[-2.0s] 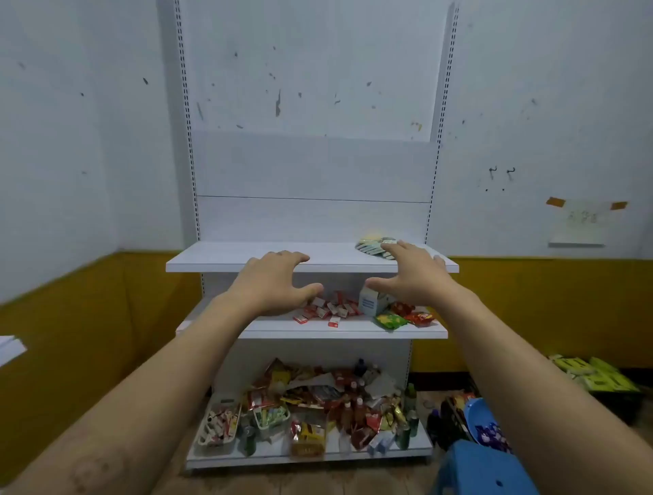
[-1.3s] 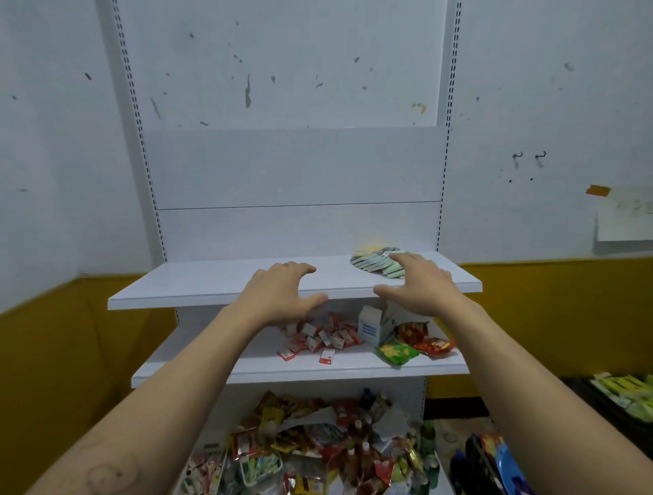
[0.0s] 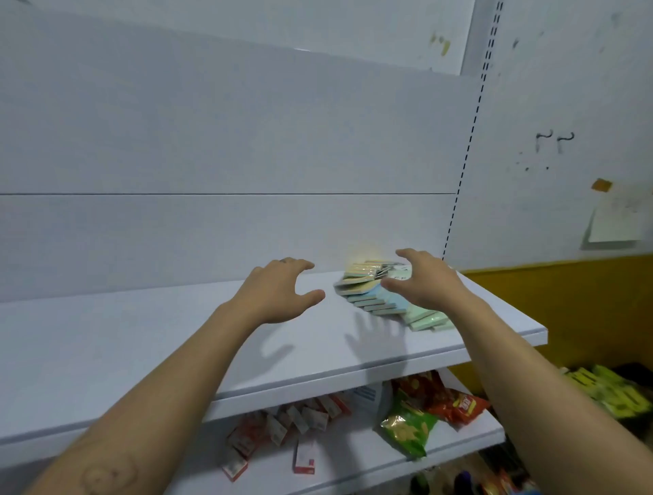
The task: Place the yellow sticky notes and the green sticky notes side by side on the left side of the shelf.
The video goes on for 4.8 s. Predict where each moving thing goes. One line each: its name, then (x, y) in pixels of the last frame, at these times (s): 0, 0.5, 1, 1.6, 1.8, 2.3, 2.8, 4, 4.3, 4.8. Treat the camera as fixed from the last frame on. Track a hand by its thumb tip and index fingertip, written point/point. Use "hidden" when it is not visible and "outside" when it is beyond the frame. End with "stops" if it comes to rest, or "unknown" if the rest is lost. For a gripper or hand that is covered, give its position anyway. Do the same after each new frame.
yellow sticky note pack: hidden hidden hidden (392, 264) (402, 267) (411, 267) (411, 265) (339, 218) (249, 218) (83, 254)
green sticky note pack: hidden hidden hidden (441, 291) (439, 290) (441, 288) (442, 287) (386, 215) (304, 208) (180, 227)
left hand: (323, 288)/(314, 259) (358, 259)/(351, 241) (379, 253)/(374, 245) (385, 259)/(383, 263) (399, 260)/(396, 263) (406, 272)/(404, 267) (411, 275)/(404, 255) (328, 225)/(326, 219) (236, 227)/(233, 220) (67, 273)/(47, 266)
right hand: (381, 277)/(396, 247) (395, 255)/(406, 239) (411, 261)/(417, 258) (448, 279)/(459, 276) (441, 289)/(457, 288) (436, 295)/(459, 294) (435, 295)/(462, 297) (393, 227)/(400, 226) (312, 221)/(319, 218) (195, 242)/(203, 237)

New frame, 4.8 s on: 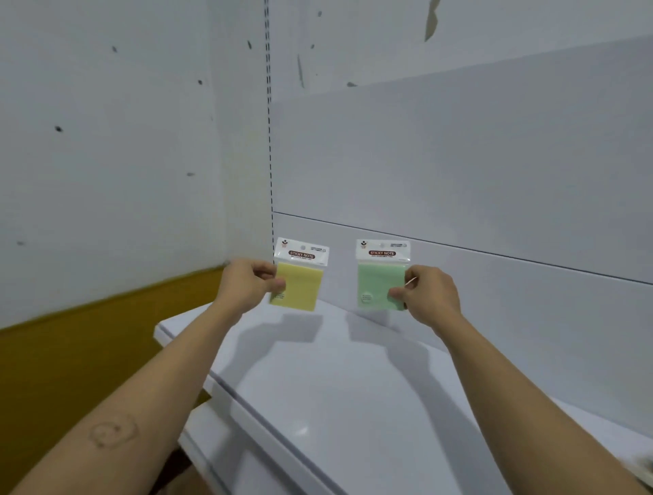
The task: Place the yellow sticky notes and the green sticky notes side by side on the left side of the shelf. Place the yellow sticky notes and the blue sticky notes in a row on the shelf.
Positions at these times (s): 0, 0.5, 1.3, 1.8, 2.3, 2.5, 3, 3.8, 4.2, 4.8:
yellow sticky note pack: (300, 276) (250, 267) (283, 273) (288, 275) (290, 275) (290, 276) (281, 270) stops
green sticky note pack: (383, 274) (322, 267) (313, 279) (317, 285) stops
left hand: (285, 287)/(278, 277) (237, 277)/(236, 269) (270, 275)/(273, 271) (276, 273)/(277, 270) (279, 276)/(278, 272) (279, 283)/(278, 274) (276, 271)/(274, 257) (386, 320)/(399, 297) (534, 407)/(553, 378) outside
right hand: (392, 294)/(401, 292) (328, 281)/(335, 279) (309, 285)/(314, 285) (313, 289)/(319, 291) (304, 294)/(311, 294) (304, 296)/(311, 295) (306, 285)/(329, 275) (416, 327)/(457, 303) (636, 456)/outside outside

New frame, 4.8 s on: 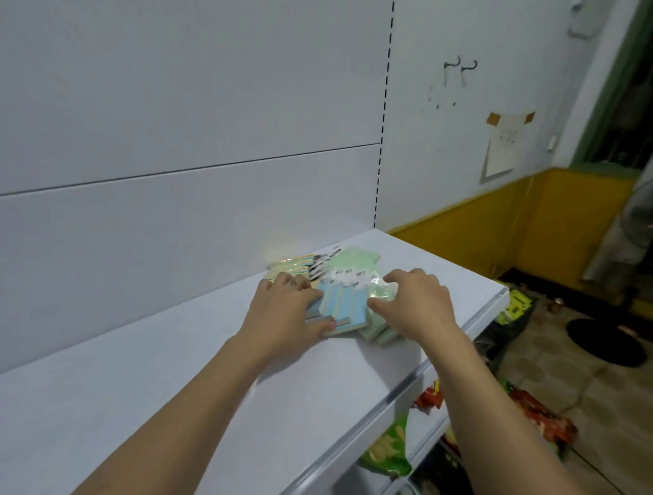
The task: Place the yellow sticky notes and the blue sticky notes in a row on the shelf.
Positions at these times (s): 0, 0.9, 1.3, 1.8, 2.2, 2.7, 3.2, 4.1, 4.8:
yellow sticky note pack: hidden (278, 309) (269, 316) (235, 307) (136, 299) outside outside outside outside
blue sticky note pack: (351, 304) (352, 301) (363, 294) (321, 269) (241, 241) outside outside outside outside
left hand: (339, 319)/(326, 289) (273, 313)/(272, 316) (264, 310)/(253, 305) (228, 322)/(224, 326) (132, 323)/(125, 314) outside outside outside outside
right hand: (369, 294)/(385, 271) (343, 307)/(359, 276) (381, 285)/(380, 248) (342, 272)/(343, 263) (266, 250)/(272, 239) outside outside outside outside

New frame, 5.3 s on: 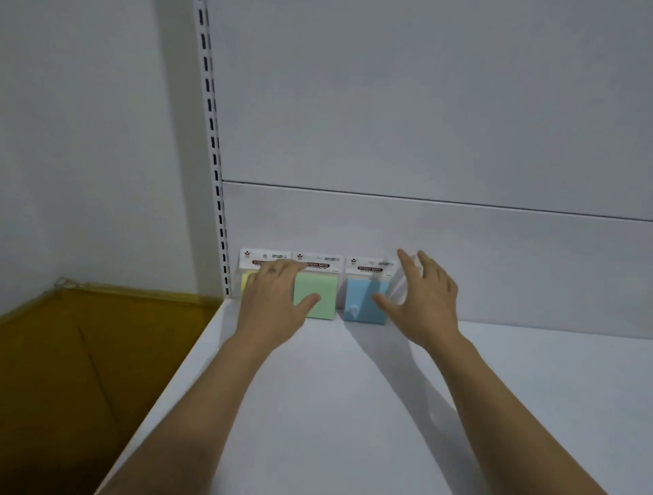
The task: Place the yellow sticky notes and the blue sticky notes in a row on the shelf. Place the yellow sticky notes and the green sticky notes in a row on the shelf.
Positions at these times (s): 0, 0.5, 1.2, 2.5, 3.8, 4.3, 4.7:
yellow sticky note pack: outside outside outside outside (561, 273) (361, 273) (278, 270)
green sticky note pack: hidden outside outside outside outside (458, 275) (378, 262)
left hand: (317, 293)/(304, 262) (484, 298)/(472, 250) outside outside (570, 283)/(570, 271) (356, 286)/(351, 274) (264, 278)/(258, 269)
right hand: (375, 289)/(404, 244) (513, 290)/(550, 241) outside outside outside (465, 293)/(471, 285) (385, 277)/(393, 270)

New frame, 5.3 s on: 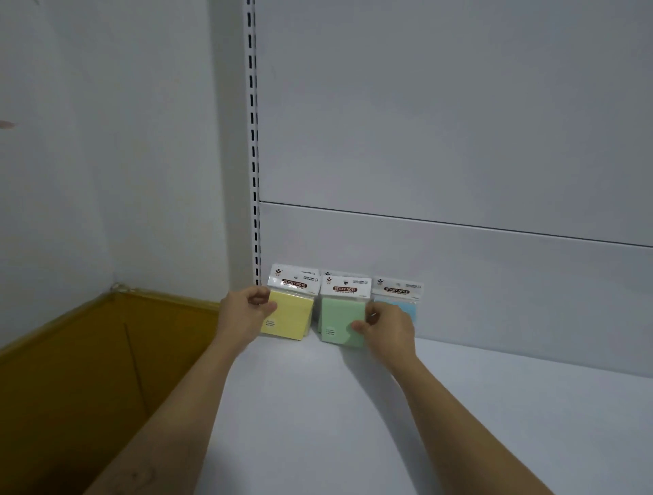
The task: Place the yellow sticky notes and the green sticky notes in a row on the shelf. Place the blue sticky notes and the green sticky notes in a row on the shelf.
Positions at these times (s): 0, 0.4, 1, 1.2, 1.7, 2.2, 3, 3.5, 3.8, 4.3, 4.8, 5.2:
left hand: (275, 306)/(272, 296) (272, 308)/(266, 300) (283, 320)/(271, 300) (283, 320)/(270, 302) (345, 313)/(332, 278) (570, 334)/(554, 278) outside outside outside outside outside outside
right hand: (353, 324)/(361, 321) (352, 323)/(363, 312) (349, 328)/(364, 319) (346, 326)/(364, 319) (389, 312)/(404, 269) (603, 336)/(635, 279) outside outside outside outside outside outside

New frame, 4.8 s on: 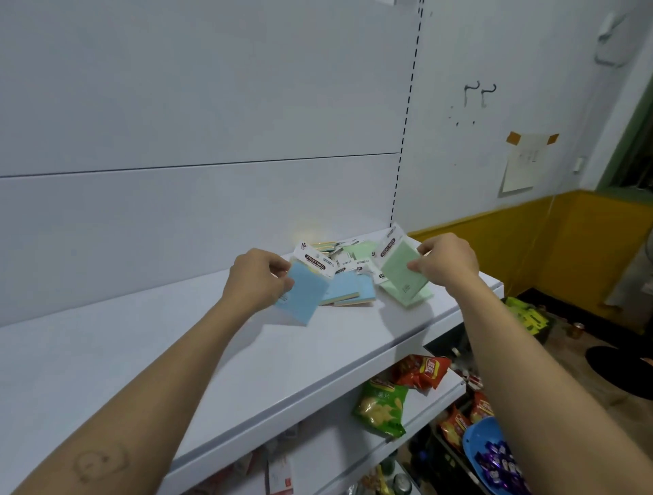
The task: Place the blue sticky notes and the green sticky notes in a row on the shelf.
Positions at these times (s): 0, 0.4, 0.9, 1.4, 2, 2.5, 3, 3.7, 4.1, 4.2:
blue sticky note pack: (305, 285) (221, 278) outside outside outside outside outside stops
green sticky note pack: (401, 264) (305, 256) (128, 288) (36, 304) (5, 287) outside outside outside outside outside
left hand: (285, 282)/(291, 270) (186, 283)/(194, 276) outside outside outside outside outside outside outside outside
right hand: (410, 264)/(418, 259) (315, 274)/(321, 265) (140, 299)/(154, 291) (43, 318)/(61, 318) (15, 303)/(21, 297) outside/(5, 303) outside outside outside outside

